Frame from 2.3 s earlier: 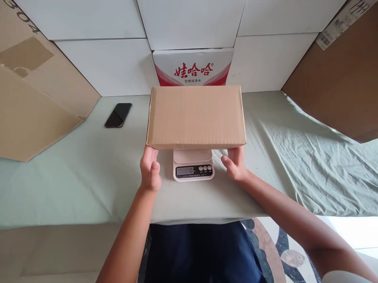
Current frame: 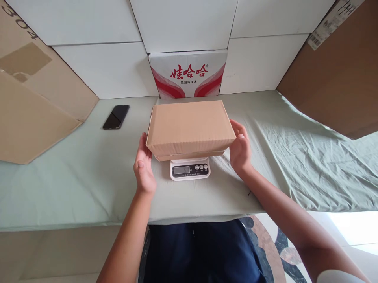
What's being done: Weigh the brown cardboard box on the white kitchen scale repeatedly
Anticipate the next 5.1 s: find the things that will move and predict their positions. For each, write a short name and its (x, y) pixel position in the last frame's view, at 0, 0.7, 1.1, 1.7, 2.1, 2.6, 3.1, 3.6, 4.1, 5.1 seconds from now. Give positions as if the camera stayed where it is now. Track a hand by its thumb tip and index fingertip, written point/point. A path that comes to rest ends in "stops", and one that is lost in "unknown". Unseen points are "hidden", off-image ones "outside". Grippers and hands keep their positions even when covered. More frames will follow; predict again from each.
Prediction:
small brown cardboard box: (190, 130) (189, 131) (190, 130) (188, 112) (186, 106) (186, 108) (187, 109) (188, 95) (191, 122) (187, 125)
left hand: (138, 162)/(145, 135) (147, 162)/(160, 143) (151, 162)/(161, 142) (146, 137)/(157, 118) (150, 115)/(163, 110) (152, 115)/(163, 110) (155, 118)/(164, 114) (153, 125)/(159, 111) (149, 158)/(159, 135) (145, 156)/(154, 136)
right hand: (237, 133)/(229, 122) (232, 140)/(221, 120) (231, 138)/(221, 120) (226, 120)/(226, 95) (206, 113)/(214, 91) (207, 114)/(216, 96) (207, 116)/(211, 102) (206, 130)/(222, 101) (216, 153)/(228, 123) (223, 144)/(228, 120)

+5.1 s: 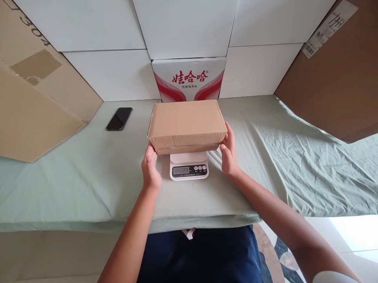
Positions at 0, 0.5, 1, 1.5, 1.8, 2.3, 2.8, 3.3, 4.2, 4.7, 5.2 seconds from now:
small brown cardboard box: (187, 127) (187, 127) (187, 127) (187, 127) (187, 127) (187, 127) (187, 127) (187, 127) (188, 117) (186, 109) (186, 111)
left hand: (146, 156)/(155, 137) (143, 155)/(150, 135) (144, 154)/(150, 134) (145, 153)/(152, 135) (143, 153)/(150, 134) (144, 154)/(154, 135) (142, 154)/(153, 135) (143, 153)/(153, 135) (142, 143)/(155, 126) (153, 119)/(165, 114) unknown
right hand: (221, 145)/(225, 122) (224, 139)/(229, 121) (222, 139)/(223, 124) (222, 140)/(216, 128) (222, 139)/(216, 129) (222, 138)/(218, 125) (224, 139)/(221, 123) (223, 138)/(221, 123) (222, 130)/(228, 105) (204, 117)/(212, 100) (206, 115)/(213, 101)

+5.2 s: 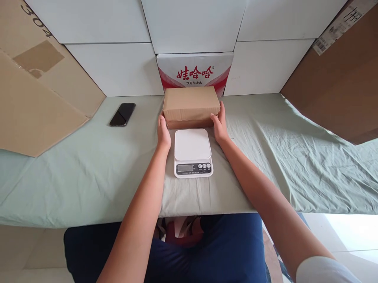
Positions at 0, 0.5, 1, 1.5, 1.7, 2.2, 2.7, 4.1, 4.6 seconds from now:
small brown cardboard box: (191, 108) (191, 108) (191, 100) (191, 127) stops
right hand: (211, 113)/(218, 99) (207, 115)/(209, 104) (209, 125)/(221, 99) (215, 155)/(234, 124) (215, 151)/(233, 122) (219, 147)/(231, 120) (221, 145)/(234, 119) (223, 144)/(233, 124) (222, 144)/(229, 123)

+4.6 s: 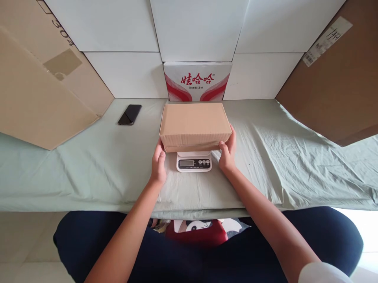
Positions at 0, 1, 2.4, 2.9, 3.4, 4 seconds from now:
small brown cardboard box: (195, 127) (194, 128) (192, 111) stops
left hand: (163, 150)/(164, 135) (164, 153)/(165, 136) (169, 121)/(173, 119) (161, 119)/(163, 114) (169, 122)/(171, 116) (169, 123)/(173, 118)
right hand: (220, 142)/(227, 124) (223, 142)/(230, 124) (211, 119)/(215, 107) (212, 119)/(221, 106) (212, 120)/(218, 108) (212, 118)/(214, 108)

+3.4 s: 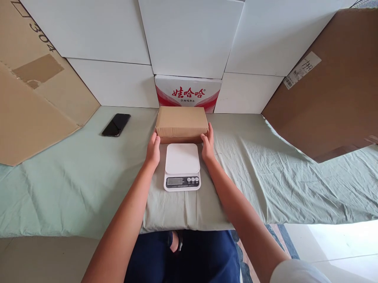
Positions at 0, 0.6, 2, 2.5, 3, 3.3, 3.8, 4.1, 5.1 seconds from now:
small brown cardboard box: (182, 125) (183, 124) (184, 142) stops
left hand: (158, 136)/(161, 128) (158, 136)/(162, 131) (153, 174)/(153, 151) (151, 175)/(151, 152) (152, 175)/(152, 152) (151, 171)/(151, 151) (152, 168)/(155, 151) (150, 167)/(151, 150) (152, 168)/(156, 153)
right hand: (202, 134)/(209, 122) (202, 133)/(205, 122) (205, 165)/(216, 144) (206, 164)/(214, 144) (207, 164)/(213, 145) (210, 165)/(214, 146) (208, 167)/(212, 148) (210, 166)/(218, 147) (212, 159)/(210, 146)

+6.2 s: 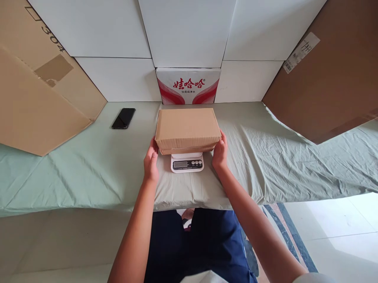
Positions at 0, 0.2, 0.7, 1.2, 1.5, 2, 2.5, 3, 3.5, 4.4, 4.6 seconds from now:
small brown cardboard box: (188, 131) (188, 131) (187, 132) (187, 131) (188, 130) (188, 131) (187, 108) (186, 116) stops
left hand: (155, 151)/(155, 137) (155, 152)/(154, 137) (154, 151)/(155, 138) (156, 150)/(156, 138) (157, 151)/(157, 138) (155, 154)/(153, 138) (150, 121)/(161, 116) (158, 124)/(164, 119) (159, 124)/(164, 118) (155, 124)/(164, 118) (156, 125)/(164, 119)
right hand: (221, 140)/(218, 130) (218, 140)/(216, 130) (220, 139)/(216, 131) (218, 139)/(215, 131) (220, 139)/(216, 131) (224, 141)/(220, 131) (207, 123)/(215, 107) (203, 123)/(208, 111) (204, 122)/(209, 110) (205, 122)/(206, 112) (205, 122)/(206, 113)

